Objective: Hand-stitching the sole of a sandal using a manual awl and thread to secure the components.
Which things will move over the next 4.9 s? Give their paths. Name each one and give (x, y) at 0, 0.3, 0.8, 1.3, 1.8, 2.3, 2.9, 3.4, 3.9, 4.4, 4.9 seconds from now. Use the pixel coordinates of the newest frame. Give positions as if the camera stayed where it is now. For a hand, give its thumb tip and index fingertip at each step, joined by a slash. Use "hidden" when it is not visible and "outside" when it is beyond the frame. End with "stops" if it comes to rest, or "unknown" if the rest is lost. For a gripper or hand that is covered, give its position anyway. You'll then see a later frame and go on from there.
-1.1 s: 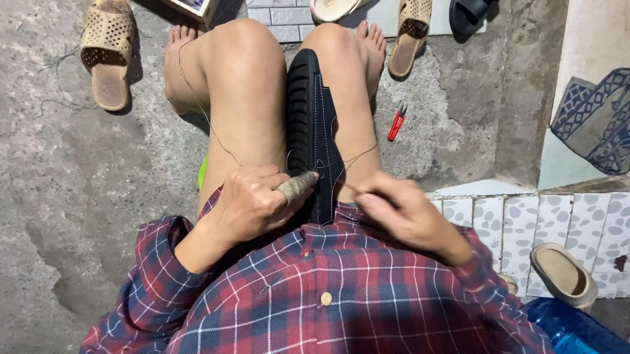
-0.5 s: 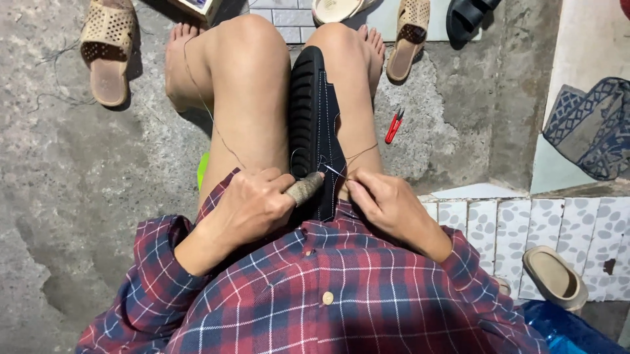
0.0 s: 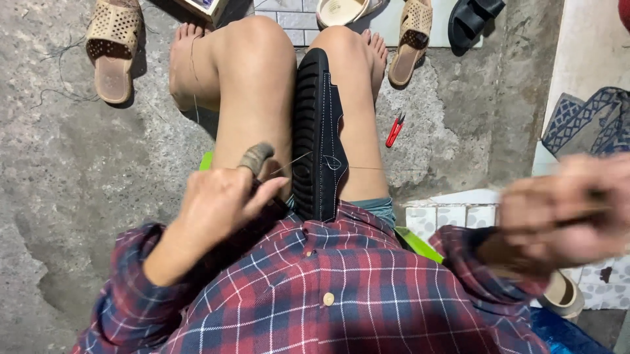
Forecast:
wooden-handled stitching awl: (586, 200) (385, 171) (363, 147) (363, 137) (357, 164) (358, 166) (348, 163) (350, 162) (352, 161) (381, 185) (361, 175)
long brown sewing thread: (290, 163) (328, 166) (314, 129) (303, 132) (307, 145) (307, 145) (307, 145) (229, 159) (308, 158) (310, 139) (310, 153)
left hand: (284, 187)/(259, 157) (278, 170)/(294, 165) outside/(314, 37) outside/(248, 10) (307, 170)/(269, 152) (322, 179)/(276, 152) (321, 179)/(288, 137) (295, 175)/(309, 173) (305, 164)/(303, 143) (285, 120)/(260, 140) (326, 169)/(309, 179)
right hand: (590, 195)/(575, 203) (360, 178)/(373, 138) (337, 172)/(338, 169) (354, 147)/(346, 131) (358, 173)/(334, 152) (357, 179)/(334, 151) (346, 167)/(326, 149) (350, 169)/(325, 156) (352, 169)/(326, 153) (381, 190)/(359, 173) (362, 182)/(357, 175)

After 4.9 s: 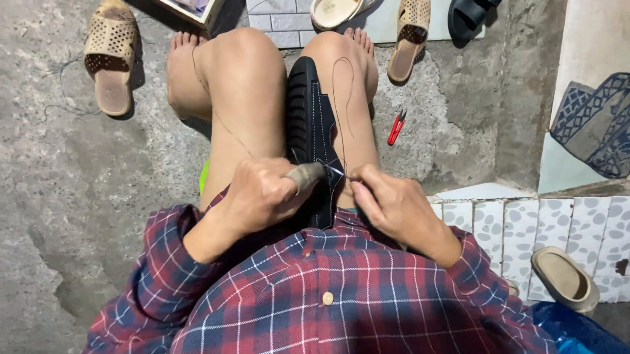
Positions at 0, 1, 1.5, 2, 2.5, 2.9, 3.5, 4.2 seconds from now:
wooden-handled stitching awl: (352, 180) (356, 172) (349, 143) (352, 147) (348, 162) (348, 161) (338, 156) (344, 160)
long brown sewing thread: (299, 160) (317, 169) (303, 141) (300, 145) (298, 150) (298, 150) (298, 150) (299, 163)
left hand: (314, 177)/(298, 188) (270, 167)/(283, 168) outside/(280, 28) unknown
right hand: (354, 187)/(349, 179) (336, 179)/(340, 140) (327, 170)/(328, 168) (349, 155)/(331, 132) (350, 172)/(323, 152) (349, 173)/(320, 150) (333, 164)/(312, 151) (340, 167)/(316, 154)

